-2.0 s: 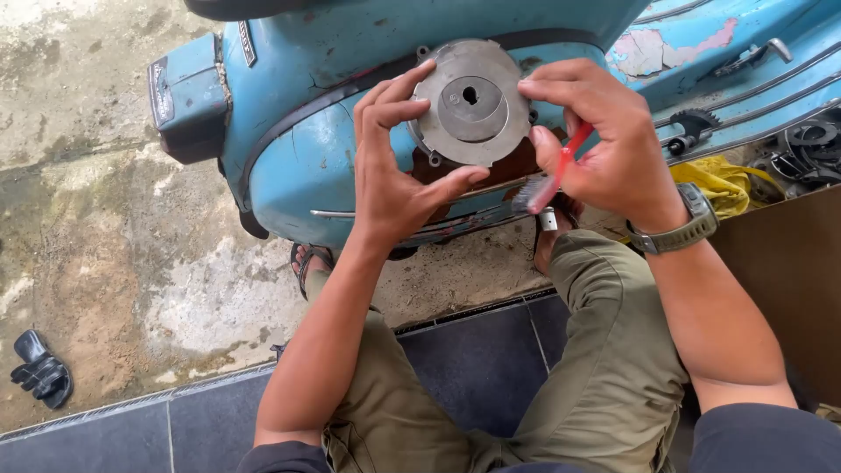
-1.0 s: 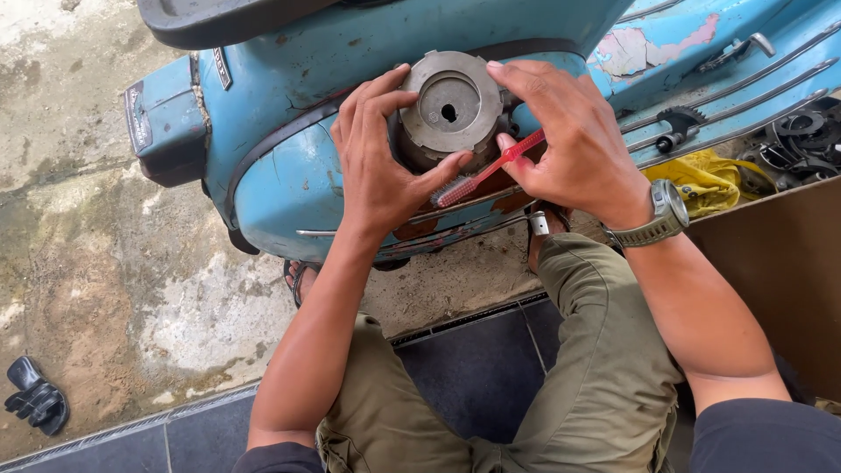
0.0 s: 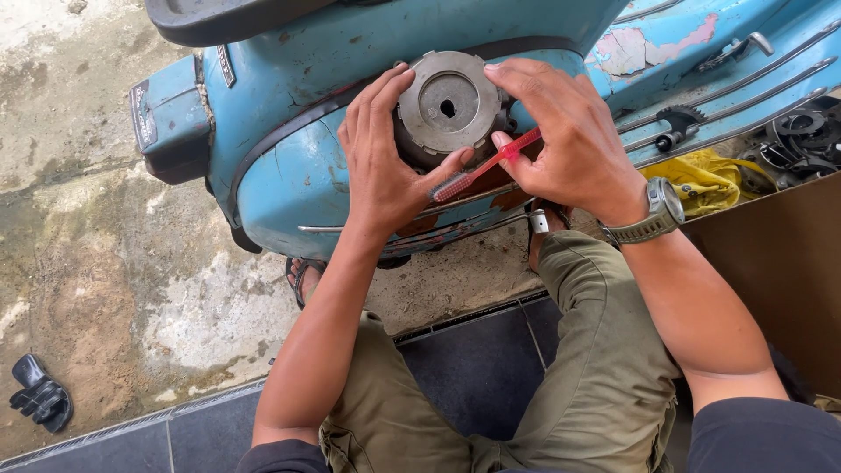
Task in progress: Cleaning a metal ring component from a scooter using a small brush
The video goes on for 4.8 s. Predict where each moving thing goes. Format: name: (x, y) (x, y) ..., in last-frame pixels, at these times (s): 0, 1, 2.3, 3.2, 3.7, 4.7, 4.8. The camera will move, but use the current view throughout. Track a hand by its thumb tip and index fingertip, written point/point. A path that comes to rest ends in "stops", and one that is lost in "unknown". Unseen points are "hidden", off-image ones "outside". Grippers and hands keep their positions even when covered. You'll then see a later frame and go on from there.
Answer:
red toothbrush: (494, 159) (788, 112) (624, 165) (589, 149) (589, 194) (471, 325) (475, 317)
flat metal ring with tabs: (448, 101) (468, 199) stops
flat metal ring with tabs: hidden (704, 179) (642, 162) (610, 159) (580, 196) (433, 308) (430, 308)
left hand: (474, 149)/(412, 74) (624, 263)/(639, 216) (621, 266)/(631, 231) (591, 248)/(600, 214) (530, 257)/(537, 247) (390, 284)/(455, 270) (384, 283)/(455, 272)
right hand: (503, 134)/(488, 70) (763, 93)/(754, 109) (608, 187)/(643, 165) (576, 173)/(611, 161) (554, 223)/(590, 201) (464, 330)/(479, 295) (479, 320)/(485, 291)

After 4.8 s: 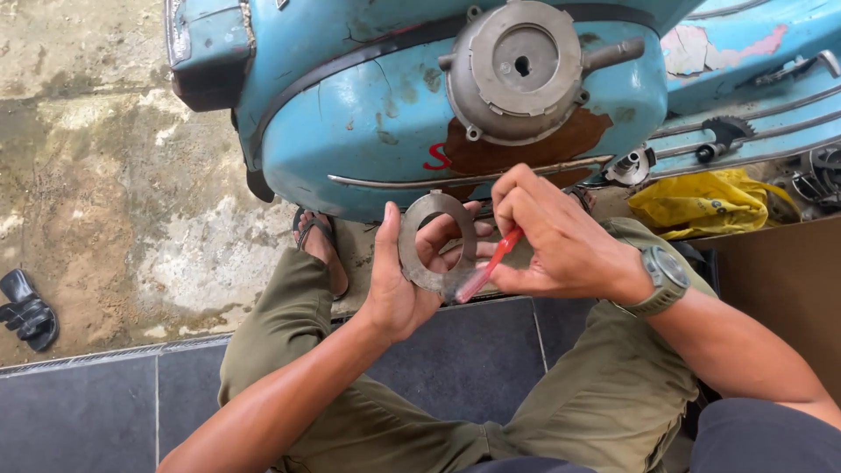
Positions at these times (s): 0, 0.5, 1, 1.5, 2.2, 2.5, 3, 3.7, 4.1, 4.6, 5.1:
red toothbrush: (491, 263) (499, 201) (473, 221) (485, 183) (486, 195) (487, 198) (496, 202) stops
flat metal ring with tabs: (438, 242) (432, 234) (438, 227) (439, 227) (438, 224) (434, 226) (457, 234) (456, 239) (460, 237) stops
left hand: (386, 204)/(476, 206) (384, 195)/(476, 199) (390, 187)/(475, 181) (386, 194)/(471, 188) (390, 206)/(451, 163) (384, 214)/(442, 162) (430, 228)/(468, 173) (445, 239)/(470, 175) (438, 237)/(467, 173) (449, 243)/(474, 178) (445, 237)/(475, 177)
right hand: (496, 268)/(512, 232) (538, 212)/(526, 194) (519, 232)/(501, 218) (524, 206)/(515, 190) (513, 218)/(500, 193) (514, 218)/(502, 196) (512, 219)/(500, 203) (514, 216)/(498, 203) (514, 215)/(511, 208) (512, 225)/(505, 215) (511, 222)/(505, 211)

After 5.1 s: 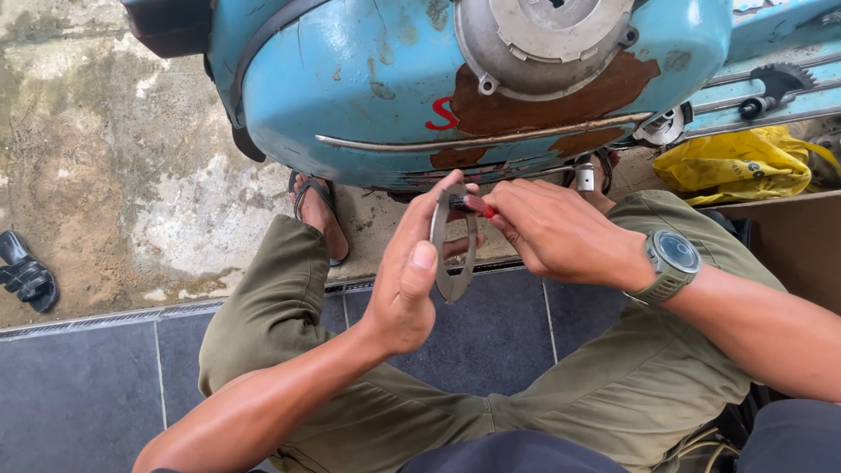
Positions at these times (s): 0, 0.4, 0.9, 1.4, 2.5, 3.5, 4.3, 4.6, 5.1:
red toothbrush: (482, 206) (489, 201) (500, 171) (491, 193) (499, 189) (471, 189) (463, 170) (443, 192) (453, 192)
flat metal ring with tabs: (453, 242) (444, 238) (421, 179) (414, 164) (416, 163) (406, 135) (377, 124) (385, 136) (408, 145)
left hand: (430, 242)/(459, 177) (406, 232)/(455, 165) (364, 152)/(452, 95) (351, 133)/(447, 82) (350, 127)/(446, 86) (329, 111)/(420, 31) (280, 106)/(386, 19) (299, 109)/(404, 32) (321, 115)/(433, 55)
right hand: (496, 225)/(490, 213) (507, 215)/(500, 201) (525, 180)/(512, 168) (521, 202)/(503, 182) (532, 196)/(512, 181) (508, 188)/(478, 165) (507, 167)/(505, 154) (489, 188)/(486, 171) (503, 185)/(498, 169)

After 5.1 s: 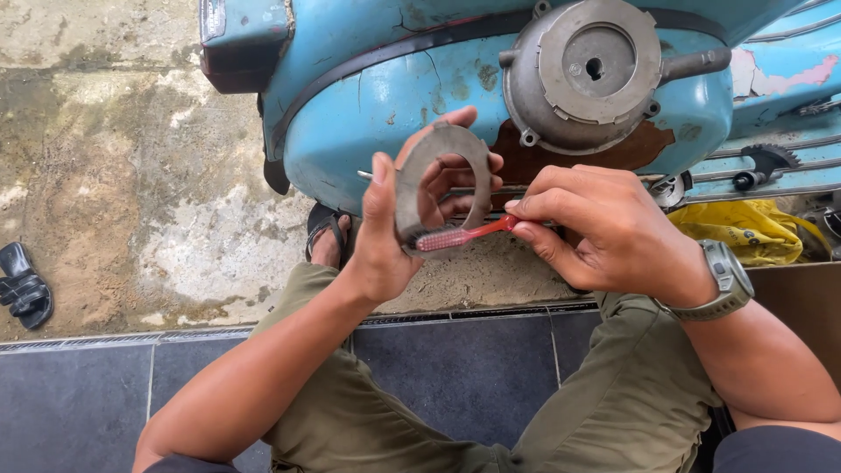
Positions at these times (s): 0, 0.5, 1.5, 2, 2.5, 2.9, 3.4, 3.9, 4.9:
red toothbrush: (476, 233) (485, 218) (473, 220) (484, 193) (465, 230) (476, 199) (471, 209) (485, 184) (480, 198)
flat metal ring with tabs: (442, 189) (457, 209) (448, 221) (445, 223) (447, 222) (446, 224) (445, 223) (445, 220) (447, 215)
left hand: (372, 159)/(466, 113) (400, 168)/(488, 138) (391, 168)/(485, 156) (389, 167)/(493, 160) (391, 166)/(488, 159) (391, 169)/(491, 158) (387, 167)/(492, 160) (383, 165)/(491, 154) (385, 187)/(472, 137)
right hand: (521, 229)/(518, 215) (528, 214)/(529, 200) (516, 220)/(513, 205) (527, 200)/(527, 180) (511, 230)/(506, 213) (525, 208)/(519, 192) (521, 215)/(513, 200) (527, 194)/(518, 175) (525, 207)/(504, 180)

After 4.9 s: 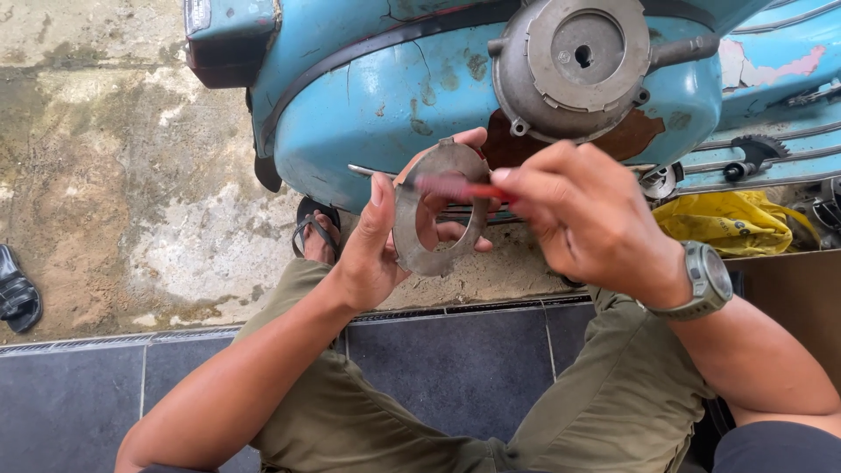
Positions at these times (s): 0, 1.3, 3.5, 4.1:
red toothbrush: (474, 191) (474, 199) outside (493, 208)
flat metal ring with tabs: (440, 208) (448, 208) (437, 205) (465, 209)
left hand: (377, 179)/(466, 129) (395, 193)/(474, 127) (383, 197)/(467, 125) (426, 195)/(485, 136)
right hand: (520, 199)/(499, 173) (508, 219)/(487, 189) outside (516, 218)/(511, 193)

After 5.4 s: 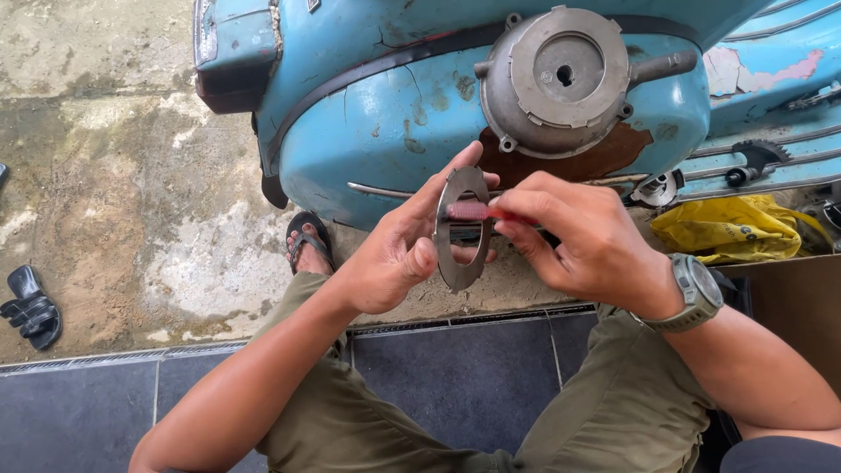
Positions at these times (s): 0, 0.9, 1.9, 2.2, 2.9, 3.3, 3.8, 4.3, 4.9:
red toothbrush: (490, 213) (495, 228) (505, 216) (499, 211) (518, 197) (516, 221) (524, 202) (520, 211) (525, 220)
flat metal ring with tabs: (463, 229) (474, 226) (488, 231) (481, 226) (494, 250) (497, 250) (502, 256) (506, 255) (511, 261)
left hand: (430, 251)/(476, 148) (463, 268)/(494, 147) (473, 289)/(503, 156) (468, 293)/(491, 150) (479, 324)/(501, 167) (482, 324)/(506, 175) (483, 330)/(509, 179) (488, 328)/(511, 181) (499, 331)/(522, 184)
right hand: (507, 225)/(498, 201) (512, 229)/(508, 212) (527, 221)/(527, 208) (523, 216)/(520, 204) (539, 202)/(530, 188) (535, 213)/(525, 200) (548, 200)/(528, 184) (539, 204)/(530, 191) (543, 205)/(535, 195)

